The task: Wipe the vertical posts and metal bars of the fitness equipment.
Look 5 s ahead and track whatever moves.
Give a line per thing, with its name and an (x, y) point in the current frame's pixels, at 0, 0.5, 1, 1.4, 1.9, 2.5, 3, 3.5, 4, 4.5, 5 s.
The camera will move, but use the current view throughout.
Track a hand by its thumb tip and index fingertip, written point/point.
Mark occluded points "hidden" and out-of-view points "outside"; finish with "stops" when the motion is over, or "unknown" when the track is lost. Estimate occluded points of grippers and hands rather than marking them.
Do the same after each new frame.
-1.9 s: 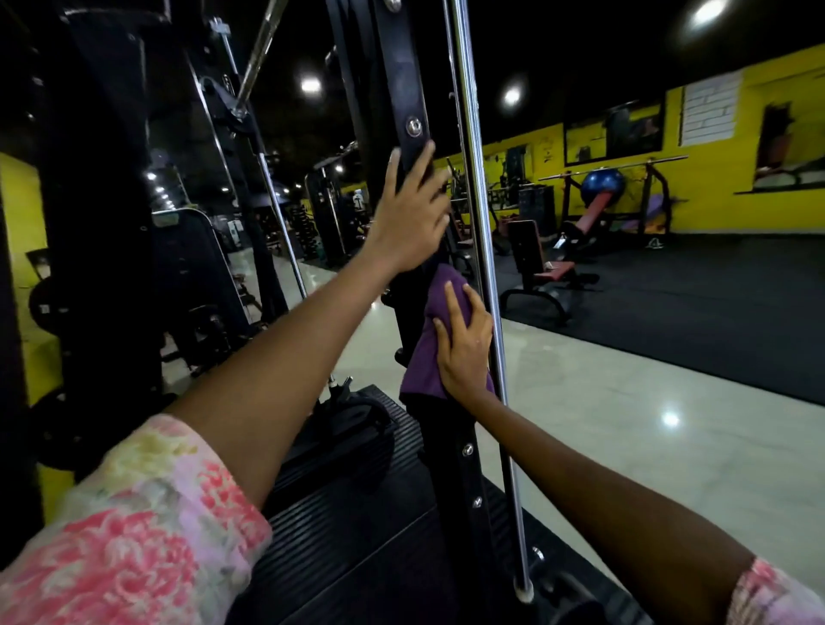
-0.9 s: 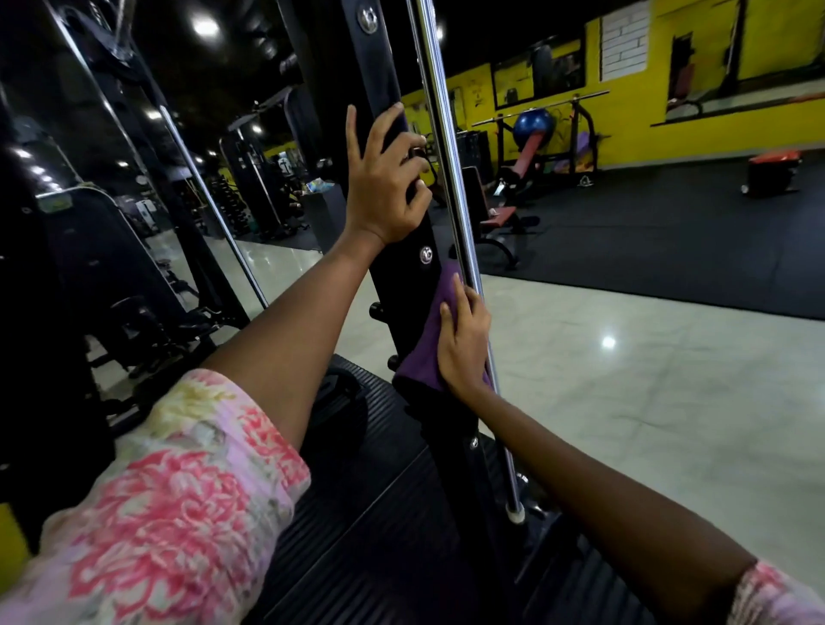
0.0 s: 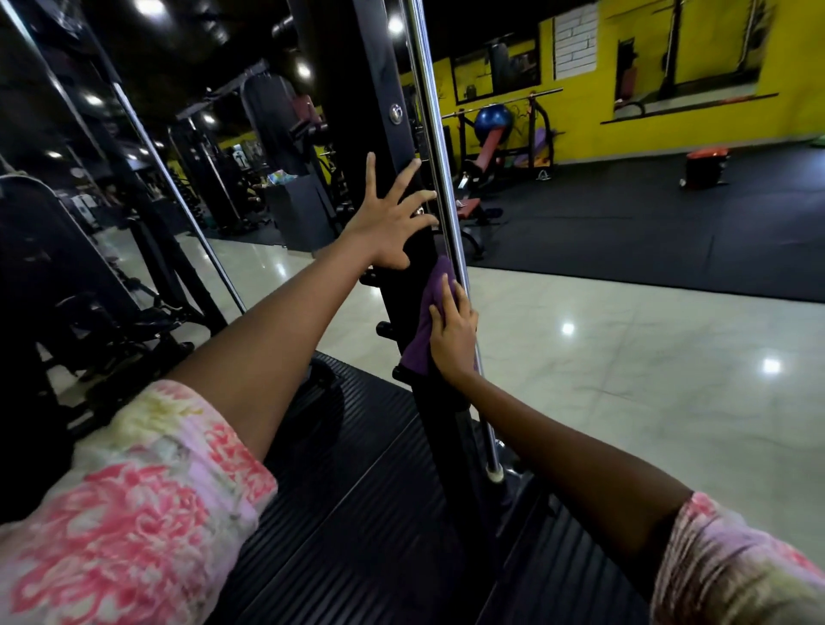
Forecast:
purple and black cloth: (428, 329) (439, 365) (430, 361) (425, 369) (434, 387) (463, 462) (429, 375) (443, 393) (457, 406) (461, 426) (463, 436)
left hand: (409, 255)/(431, 213) (403, 262)/(431, 208) (400, 262)/(429, 209) (406, 265)/(433, 212) (436, 304)/(439, 251) (442, 306)/(442, 275) (442, 310)/(442, 284) (439, 374)/(456, 331) (443, 400)/(465, 363) (435, 407)/(471, 373) (457, 429)/(476, 391)
right hand: (432, 305)/(442, 273) (446, 338)/(453, 315) (437, 336)/(447, 308) (434, 332)/(444, 307) (441, 361)/(448, 334) (468, 427)/(468, 405) (431, 361)/(448, 334) (450, 394)/(459, 364) (450, 418)/(467, 393) (451, 441)/(467, 416) (457, 453)/(470, 427)

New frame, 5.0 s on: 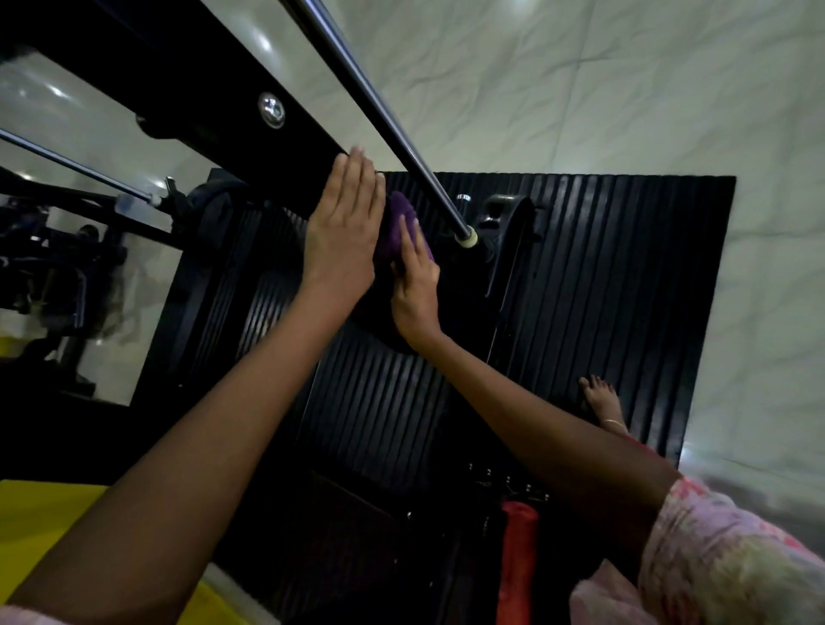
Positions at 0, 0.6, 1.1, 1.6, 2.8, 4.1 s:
purple and black cloth: (397, 238) (422, 280) (429, 288) (437, 299) (454, 268) (467, 279)
right hand: (397, 265)/(402, 220) (433, 274)/(438, 235) (437, 284)/(444, 248) (443, 295)/(449, 263) (453, 271)/(428, 261) (455, 292)/(440, 273)

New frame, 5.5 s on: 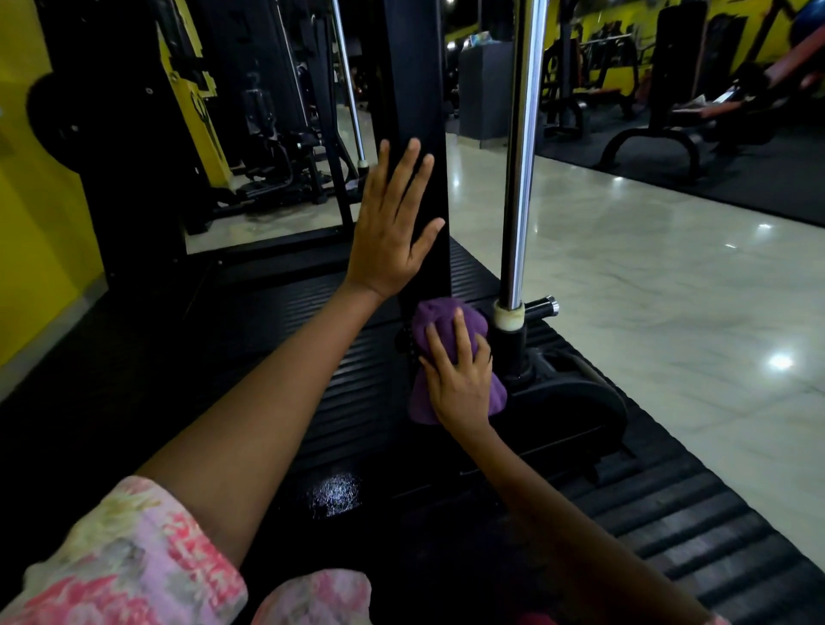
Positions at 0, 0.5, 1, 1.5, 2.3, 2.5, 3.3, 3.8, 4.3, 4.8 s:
purple and black cloth: (451, 358) (452, 383) (471, 454) (448, 404) (445, 361) (450, 359) (445, 368) (441, 355) (439, 330) (445, 303)
left hand: (443, 207)/(429, 144) (443, 208)/(429, 145) (439, 209)/(435, 148) (440, 210)/(435, 151) (445, 148)/(397, 83) (444, 150)/(398, 84) (444, 155)/(394, 85) (453, 147)/(396, 83) (423, 128)/(391, 81) (415, 134)/(364, 89)
right hand: (430, 351)/(432, 325) (434, 372)/(437, 343) (458, 438)/(457, 403) (445, 384)/(460, 349) (442, 329)/(450, 301) (453, 309)/(442, 297) (448, 321)/(439, 315) (442, 305)/(430, 300) (442, 281)/(429, 273) (445, 239)/(432, 224)

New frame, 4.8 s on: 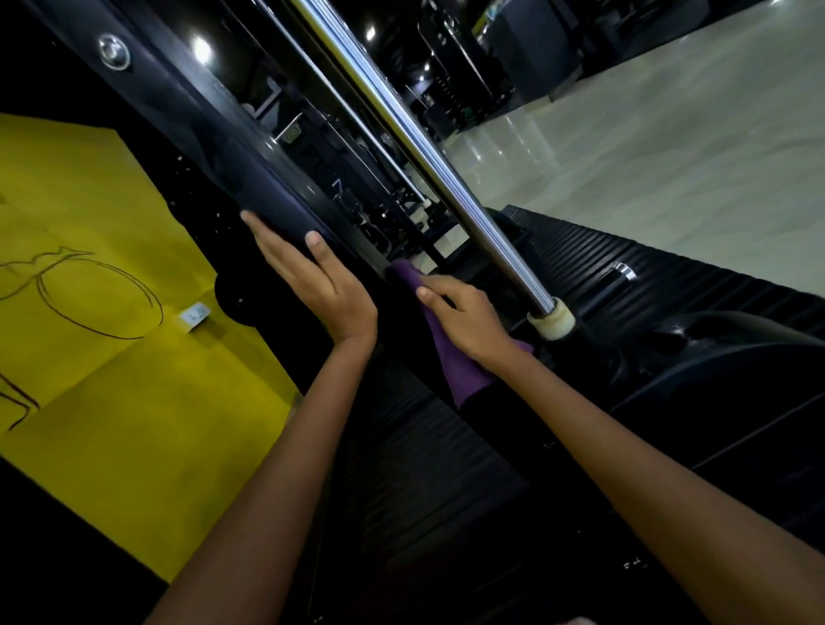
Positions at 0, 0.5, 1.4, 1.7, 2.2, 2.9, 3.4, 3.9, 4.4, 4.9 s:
purple and black cloth: (454, 348) (412, 310) (349, 259) (283, 191) (286, 179) (197, 92) outside outside outside outside
left hand: (308, 234)/(259, 226) (313, 230)/(269, 245) (166, 78)/(115, 112) (233, 159)/(191, 179) outside outside outside outside outside outside
right hand: (417, 289)/(406, 277) (376, 252)/(372, 246) (331, 184)/(337, 200) (270, 130)/(284, 143) (259, 122)/(286, 149) (180, 47)/(215, 68) outside outside outside outside

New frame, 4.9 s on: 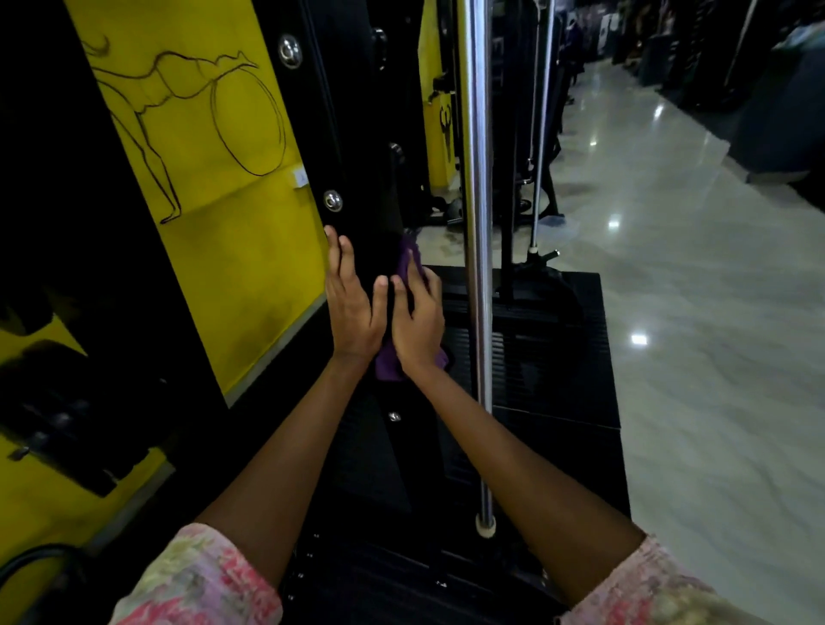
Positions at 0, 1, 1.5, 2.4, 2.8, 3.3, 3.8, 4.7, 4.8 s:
purple and black cloth: (407, 316) (387, 269) (387, 250) (372, 137) (361, 83) outside outside outside outside
left hand: (377, 266)/(336, 226) (326, 248)/(323, 227) (313, 145)/(281, 130) (311, 166)/(304, 164) (309, 163)/(298, 155) outside (311, 7)/outside outside outside
right hand: (396, 280)/(405, 260) (370, 234)/(382, 202) (368, 226)/(378, 187) (350, 88)/(361, 42) (343, 10)/outside outside outside outside outside

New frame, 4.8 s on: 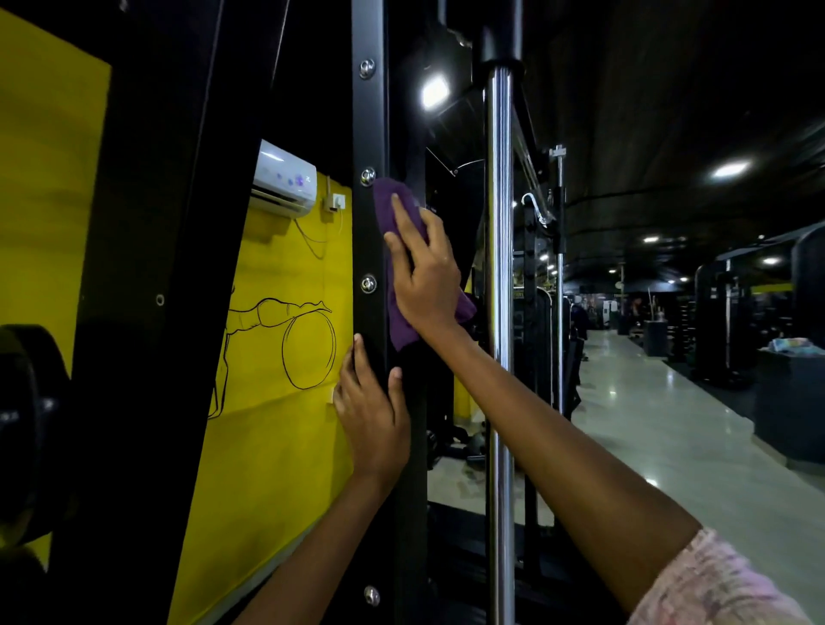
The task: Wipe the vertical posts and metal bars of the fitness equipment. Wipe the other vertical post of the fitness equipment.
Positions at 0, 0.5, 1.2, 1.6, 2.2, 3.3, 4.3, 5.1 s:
purple and black cloth: (410, 268) (417, 221) (413, 168) (412, 140) (420, 110) (403, 81) (399, 88) (492, 444)
left hand: (395, 360)/(358, 334) (408, 258)/(352, 205) (415, 271)/(361, 207) (417, 216)/(353, 143) (411, 220)/(357, 135) (409, 213)/(354, 185) (404, 220)/(350, 177) (463, 385)/(498, 405)
right hand: (390, 232)/(394, 199) (406, 183)/(412, 156) (424, 119)/(430, 107) (414, 76)/(415, 64) (419, 36)/(419, 40) (361, 40)/(352, 12) (364, 50)/(364, 25) (469, 347)/(450, 367)

